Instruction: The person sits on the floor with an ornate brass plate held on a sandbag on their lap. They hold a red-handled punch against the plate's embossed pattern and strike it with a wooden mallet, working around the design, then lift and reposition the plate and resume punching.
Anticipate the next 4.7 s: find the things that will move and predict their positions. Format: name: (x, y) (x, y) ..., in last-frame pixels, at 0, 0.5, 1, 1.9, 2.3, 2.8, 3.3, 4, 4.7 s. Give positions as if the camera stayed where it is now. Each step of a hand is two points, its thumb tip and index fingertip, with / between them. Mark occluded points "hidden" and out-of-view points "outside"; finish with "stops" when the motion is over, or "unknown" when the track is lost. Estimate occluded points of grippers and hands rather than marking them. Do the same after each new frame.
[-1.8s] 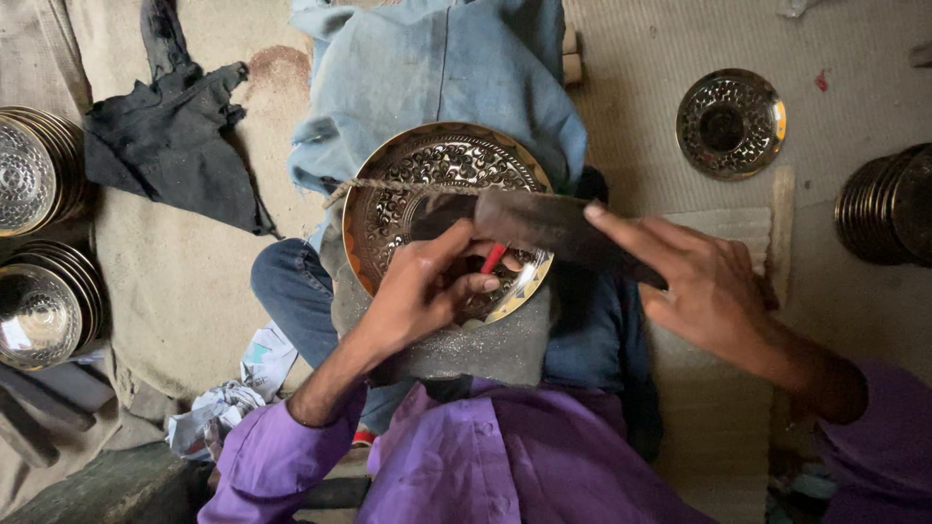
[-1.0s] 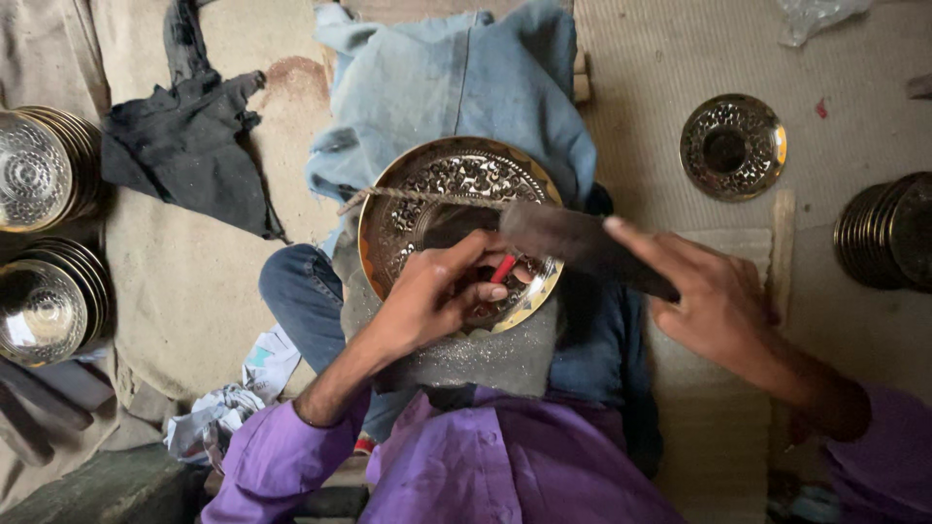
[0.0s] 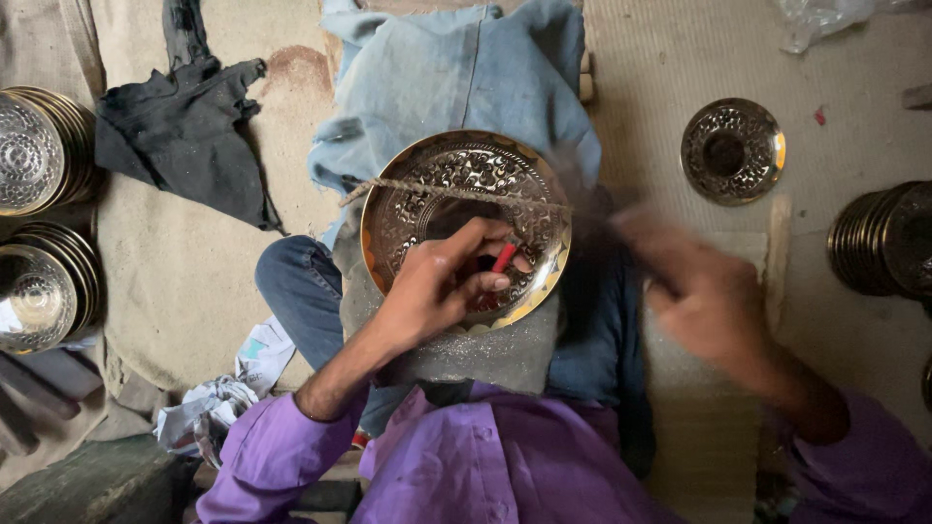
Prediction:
red-handled punch: (504, 258) (482, 234) (557, 298) (543, 332) (548, 324) (548, 320) (547, 318) (545, 316) (522, 245)
dark wooden mallet: (619, 233) (650, 266) (694, 334) (701, 401) (733, 382) (676, 343) (639, 326) (688, 328) (690, 333)
left hand: (501, 280)/(512, 235) (496, 258)/(486, 215) (545, 322)/(581, 287) (524, 345)/(574, 335) (537, 347)/(579, 319) (536, 341)/(578, 313) (535, 339)/(578, 311) (531, 336)/(574, 310) (511, 271)/(543, 233)
right hand: (657, 282)/(631, 223) (588, 304)/(617, 290) (624, 379)/(660, 359) (651, 396)/(676, 382) (658, 394)/(729, 373) (659, 383)/(699, 341) (668, 370)/(676, 342) (652, 366)/(681, 341) (630, 362)/(669, 351)

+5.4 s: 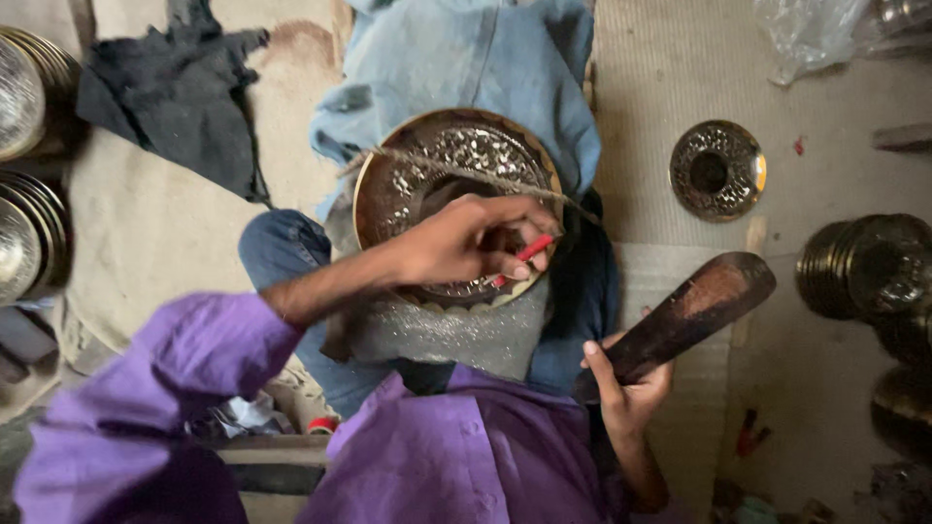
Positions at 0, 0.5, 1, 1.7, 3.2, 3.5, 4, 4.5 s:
red-handled punch: (532, 250) (544, 283) (546, 299) (544, 297) (540, 291) (542, 284) (551, 249) (249, 209)
dark wooden mallet: (681, 323) (721, 345) (715, 361) (687, 328) (622, 314) (667, 315) (637, 300) (661, 287)
left hand: (530, 276)/(554, 236) (527, 298)/(569, 275) (531, 314)/(577, 296) (527, 316)/(573, 296) (526, 303)/(571, 290) (533, 303)/(570, 287) (549, 268)/(583, 246) (263, 208)/(239, 176)
right hand: (593, 346)/(645, 309) (625, 361)/(650, 363) (651, 384)/(737, 365) (638, 372)/(689, 331) (654, 363)/(664, 319) (659, 356)/(702, 328) (623, 344)/(667, 304) (617, 308)/(678, 282)

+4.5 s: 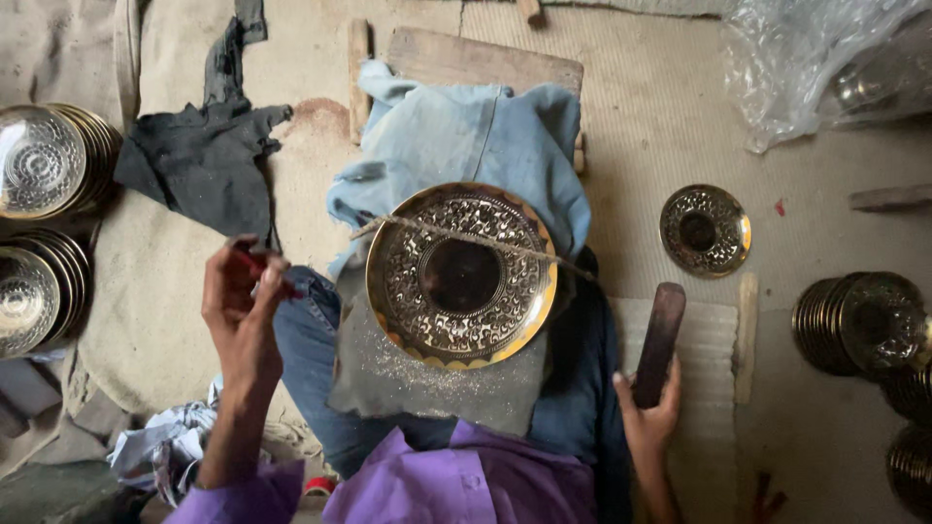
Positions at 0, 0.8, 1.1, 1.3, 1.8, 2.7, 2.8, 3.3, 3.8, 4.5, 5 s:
brass plate with floral engraving: (462, 275) (462, 275) (462, 275) (462, 275) (462, 275) (462, 275) (462, 275) (456, 285) (467, 284) (536, 332) (796, 353)
red-handled punch: (262, 269) (329, 262) (360, 248) (366, 248) (367, 246) (348, 240) (346, 239) (341, 292) (335, 296) hidden hidden
dark wooden mallet: (658, 345) (604, 365) stops
braided rope: (472, 239) (464, 241) (477, 245) (474, 242) (474, 240) (424, 148) stops
left hand: (276, 269)/(256, 239) (354, 265)/(349, 229) (378, 249)/(376, 218) (381, 251)/(374, 225) (387, 246)/(381, 224) (327, 197)/(326, 192) (355, 246)/(356, 240) (364, 291)/(362, 270) (362, 288)/(359, 270) (397, 339)/(427, 318) (330, 340)/(350, 317)
right hand: (616, 365)/(674, 340) (579, 291)/(607, 254) (584, 227)/(588, 207) (565, 219)/(566, 201) (561, 220)/(559, 193) (592, 232)/(610, 193) (578, 273)/(577, 240) (546, 315)/(551, 271) (561, 327)/(581, 279) (612, 337)/(632, 316) (746, 390)/(788, 387)

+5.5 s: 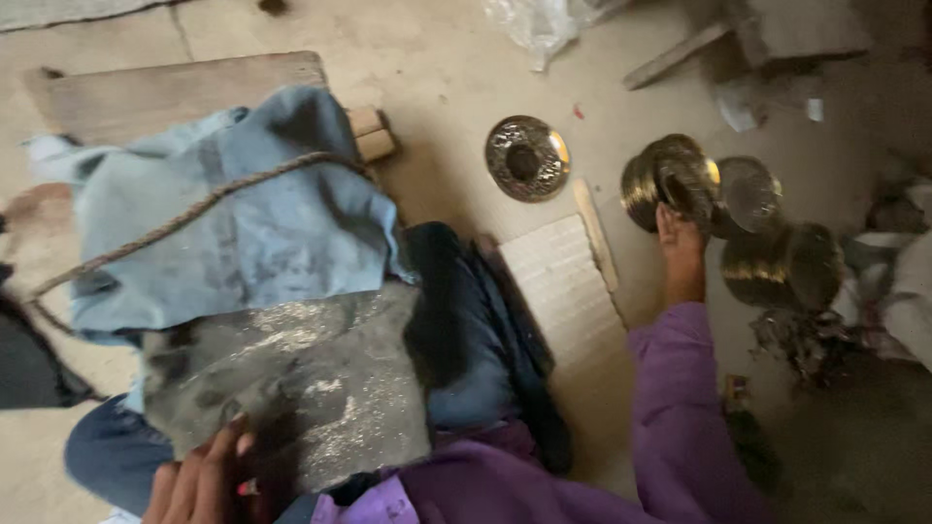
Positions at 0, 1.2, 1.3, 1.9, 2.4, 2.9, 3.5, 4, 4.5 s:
brass plate with floral engraving: (686, 178) (660, 193) stops
brass plate with leaf pattern: (526, 157) (487, 214) (496, 219) (288, 303) (291, 332) (287, 334) stops
red-handled punch: (245, 485) (240, 500) (241, 502) (142, 427) (153, 433) (141, 410) hidden hidden hidden
braided rope: (211, 198) (211, 198) (211, 198) (211, 198) (211, 198) (211, 198) (179, 215) (193, 228) (286, 263)
left hand: (244, 450)/(234, 419) (244, 451)/(214, 436) (239, 463)/(216, 438) (157, 400)/(148, 384) (163, 406)/(152, 401) (180, 378)/(152, 386) (125, 370)/(115, 349) outside (78, 384)/(65, 372)
right hand: (674, 183)/(674, 171) (515, 207)/(502, 186) (525, 197)/(511, 178) (373, 296)/(371, 256) (382, 333)/(375, 283) (224, 179)/(213, 131) (23, 187)/(41, 143) (244, 219)/(240, 207) (423, 215)/(416, 182)

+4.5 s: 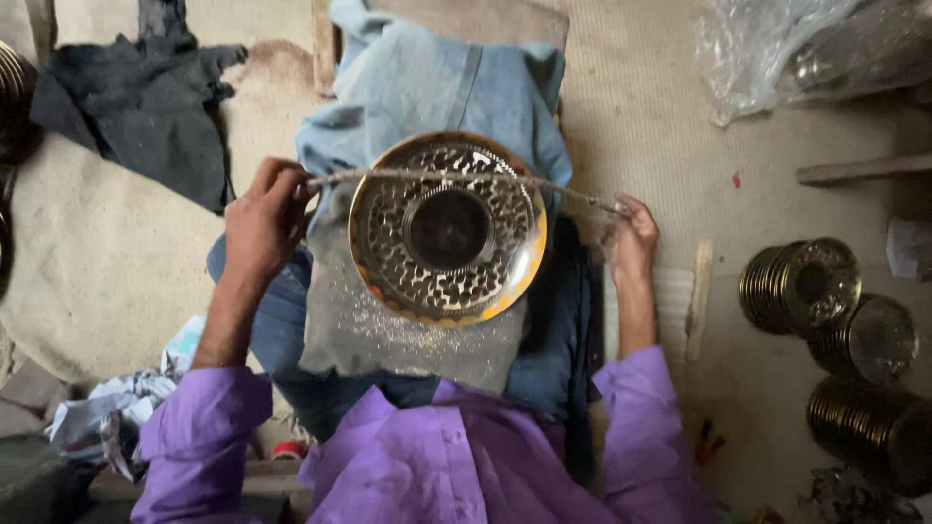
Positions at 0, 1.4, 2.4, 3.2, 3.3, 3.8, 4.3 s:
red-handled punch: hidden (376, 160) (452, 206) (465, 224) (460, 228) (463, 229) (464, 236)
dark wooden mallet: (596, 313) hidden (603, 287) (651, 303) (639, 293) (584, 227) (536, 220)
left hand: (310, 179)/(311, 165) (387, 166)/(383, 148) (468, 227)/(451, 190) (467, 254)/(470, 205) (463, 252)/(461, 206) (465, 253)/(465, 209) (464, 252)/(469, 214)
right hand: (607, 182)/(615, 152) (532, 185)/(545, 152) (589, 302)/(614, 267) (582, 359)/(609, 341) (579, 351)/(604, 337) (579, 296)/(622, 230) (577, 277)/(570, 208)

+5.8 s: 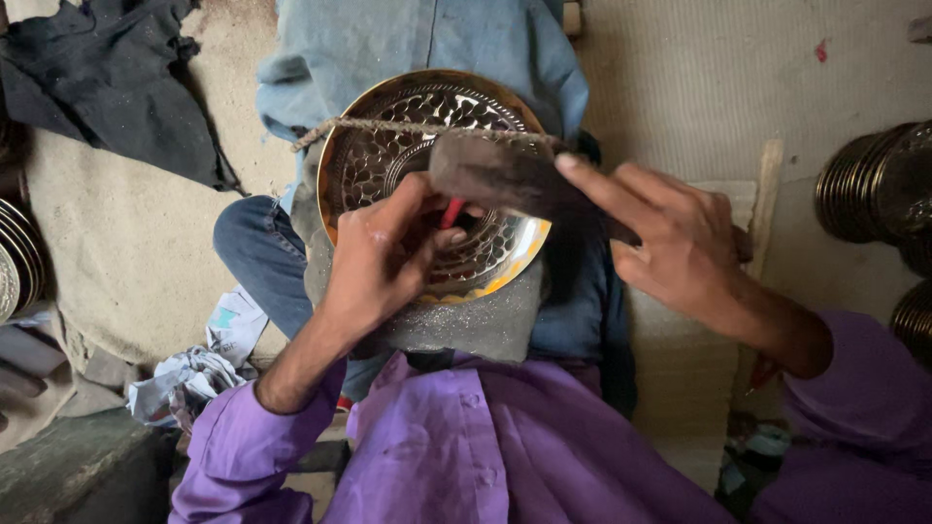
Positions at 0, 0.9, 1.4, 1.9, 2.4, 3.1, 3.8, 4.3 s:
red-handled punch: (451, 213) (451, 210) (439, 203) (428, 200) (446, 216) stops
dark wooden mallet: (542, 189) (586, 133) (557, 160) (578, 168) (647, 184) (541, 189) (581, 173) (568, 179)
left hand: (452, 231)/(452, 193) (446, 230)/(449, 182) (445, 225)/(440, 181) (440, 223)/(420, 171) (440, 246)/(445, 192) stops
right hand: (629, 238)/(572, 159) (601, 235)/(611, 117) (616, 228)/(597, 136) (592, 235)/(627, 160) (593, 251)/(633, 208) (611, 248)/(587, 174) (591, 255)/(598, 144) (599, 240)/(583, 159)

